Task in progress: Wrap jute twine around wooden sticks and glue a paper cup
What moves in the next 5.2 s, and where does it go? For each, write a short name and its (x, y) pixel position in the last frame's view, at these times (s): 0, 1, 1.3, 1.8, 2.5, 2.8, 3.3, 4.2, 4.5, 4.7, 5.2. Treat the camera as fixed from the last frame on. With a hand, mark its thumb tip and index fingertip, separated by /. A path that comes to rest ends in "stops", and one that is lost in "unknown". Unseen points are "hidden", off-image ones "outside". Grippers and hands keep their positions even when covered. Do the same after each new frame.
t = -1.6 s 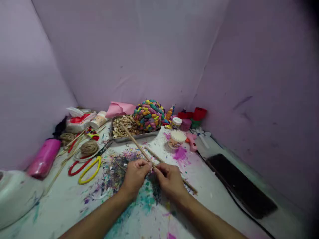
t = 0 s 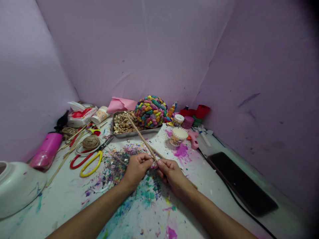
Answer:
right hand: (156, 161)/(157, 171) (155, 163)/(155, 172) (155, 165)/(154, 172) (157, 159)/(158, 170) (156, 163)/(155, 170) (156, 165)/(155, 171) (152, 167)/(153, 173) (155, 164)/(155, 173) (153, 165)/(153, 175) (154, 164)/(156, 174) (156, 164)/(157, 173)

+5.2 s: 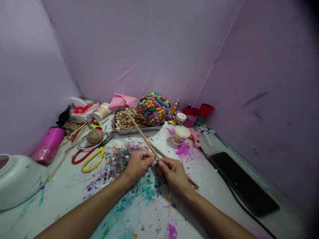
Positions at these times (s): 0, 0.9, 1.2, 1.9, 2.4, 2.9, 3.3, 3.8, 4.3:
wooden stick: (145, 139) (146, 137) (146, 136) (151, 135) (148, 137) (144, 139) (145, 137) stops

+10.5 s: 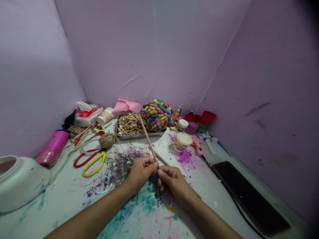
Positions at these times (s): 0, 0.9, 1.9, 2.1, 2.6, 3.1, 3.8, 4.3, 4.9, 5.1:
ball of jute twine: (107, 141) (118, 155) stops
right hand: (156, 169)/(158, 180) (156, 169)/(156, 181) (157, 166)/(159, 177) (158, 166)/(159, 177) (157, 167)/(156, 176) (159, 166)/(159, 173) (158, 168)/(160, 174) (157, 168)/(155, 178) (157, 167)/(156, 174) (155, 168)/(155, 174)

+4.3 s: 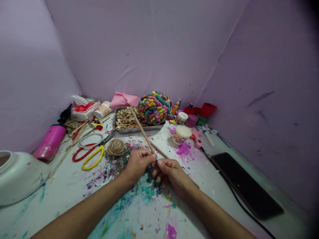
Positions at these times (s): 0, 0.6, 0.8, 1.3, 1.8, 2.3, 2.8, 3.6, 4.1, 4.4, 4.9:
wooden stick: (146, 137) (147, 136) (144, 137) (147, 135) (147, 135) (144, 136) (146, 135) (148, 133) (145, 134) (147, 133) (150, 133)

